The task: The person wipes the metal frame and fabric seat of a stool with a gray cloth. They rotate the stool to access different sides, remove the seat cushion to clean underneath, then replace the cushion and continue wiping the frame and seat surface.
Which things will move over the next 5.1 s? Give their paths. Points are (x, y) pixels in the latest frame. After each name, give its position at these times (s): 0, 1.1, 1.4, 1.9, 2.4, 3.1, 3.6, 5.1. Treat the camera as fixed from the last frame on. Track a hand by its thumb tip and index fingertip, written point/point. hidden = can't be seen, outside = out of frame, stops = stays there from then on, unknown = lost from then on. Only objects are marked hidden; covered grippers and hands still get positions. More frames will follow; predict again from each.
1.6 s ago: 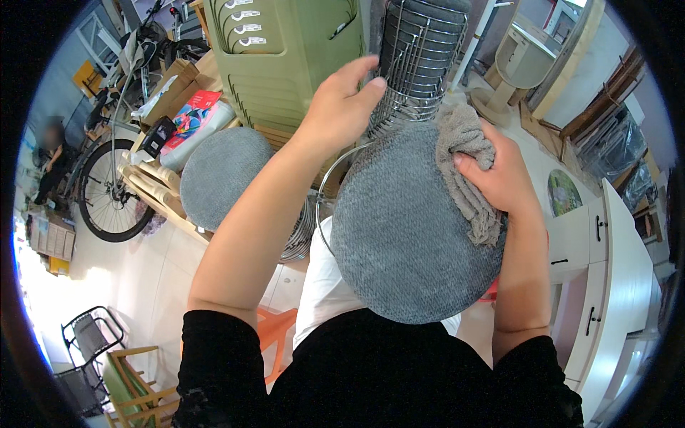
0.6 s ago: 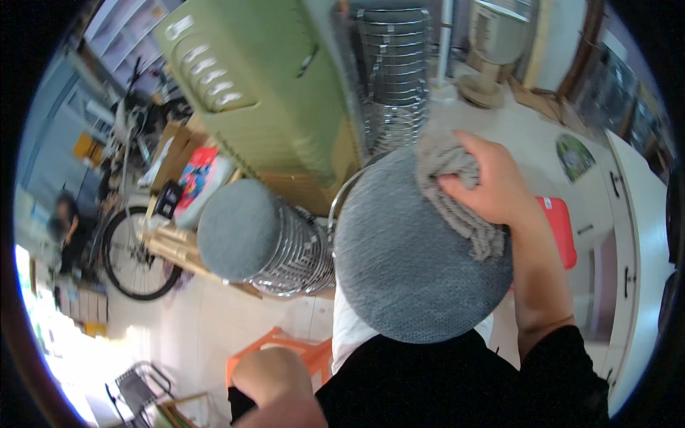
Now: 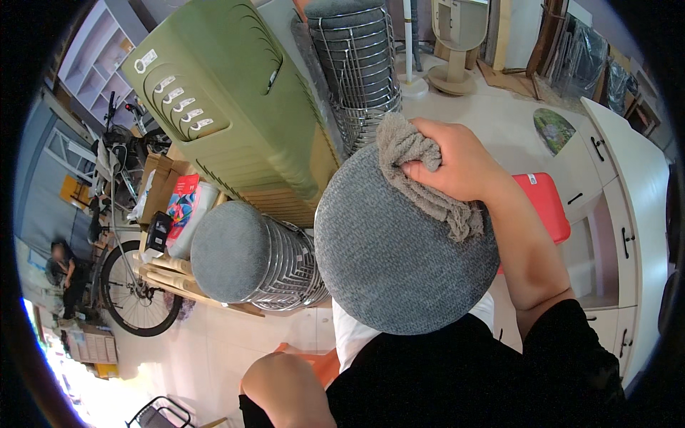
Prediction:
chrome stool with round gray seat: (405, 240) (401, 249) (407, 236) (408, 237) (409, 227) (408, 211) (408, 255) (419, 277)
gray cleaning cloth: (420, 171) (390, 202) (463, 184) (422, 159) (427, 287) (502, 196) (476, 288) (435, 258)
right hand: (409, 166)/(405, 133) (399, 212)/(379, 177) (454, 189)/(463, 158) (423, 163)/(421, 134) (442, 290)/(428, 273) (513, 202)/(502, 162) (483, 297)/(466, 265) (422, 278)/(423, 239)

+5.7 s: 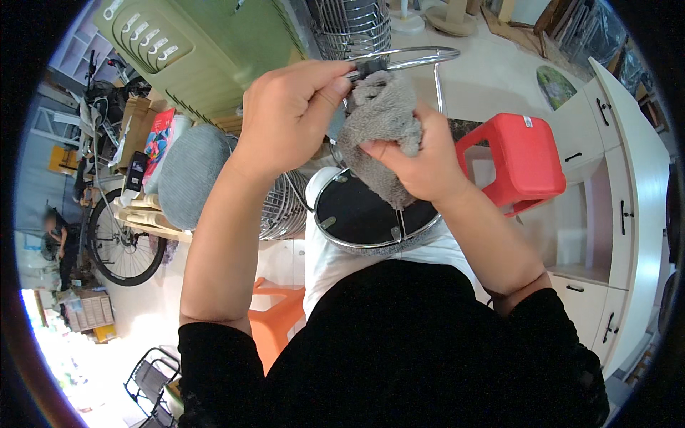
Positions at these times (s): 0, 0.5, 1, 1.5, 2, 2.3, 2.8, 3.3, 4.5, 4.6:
chrome stool with round gray seat: (372, 182) (364, 164) (363, 167) (341, 178) (346, 171) (340, 172) (366, 168) (368, 166) (382, 165) (379, 164)
gray cleaning cloth: (380, 131) (390, 197) (389, 194) (403, 180) (411, 180) (379, 151) (410, 208) (451, 123) (437, 146) (426, 177)
left hand: (336, 77)/(345, 64) (353, 63)/(357, 47) (370, 65)/(367, 57) (390, 46)/(375, 56) (395, 55)/(379, 61) (371, 54)/(358, 53) (369, 78)/(350, 64) (286, 127)/(269, 119) (370, 141)/(367, 131) (371, 140)/(368, 131)
right hand: (367, 150)/(368, 106) (385, 219)/(385, 178) (383, 211)/(382, 177) (398, 185)/(400, 159) (397, 201)/(407, 165) (365, 162)/(369, 129) (410, 228)/(414, 175) (449, 107)/(447, 92) (435, 150)/(436, 127) (424, 174)/(420, 160)

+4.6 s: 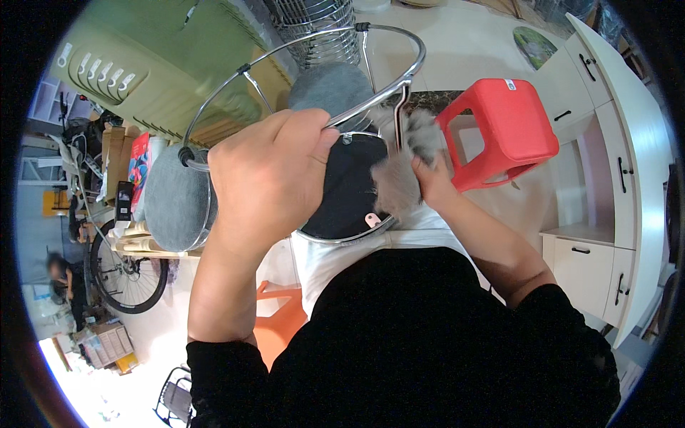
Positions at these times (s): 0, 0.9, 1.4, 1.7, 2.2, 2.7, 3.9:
chrome stool with round gray seat: (340, 160) (339, 167) (327, 167) (321, 159) (310, 169) (301, 166) (297, 174)
gray cleaning cloth: (407, 158) (407, 135) (442, 163) (367, 179) (367, 148) (423, 130) (418, 142)
left hand: (328, 136)/(321, 127) (332, 151)/(321, 148) (324, 156)/(320, 148) (338, 182)/(323, 170) (291, 182)/(271, 174) (310, 190)/(279, 188) (294, 144)/(267, 153)
right hand: (404, 156)/(398, 141) (398, 151)/(397, 120) (434, 175)/(451, 140) (372, 180)/(334, 122) (378, 159)/(356, 100) (414, 161)/(392, 101) (409, 167)/(387, 117)

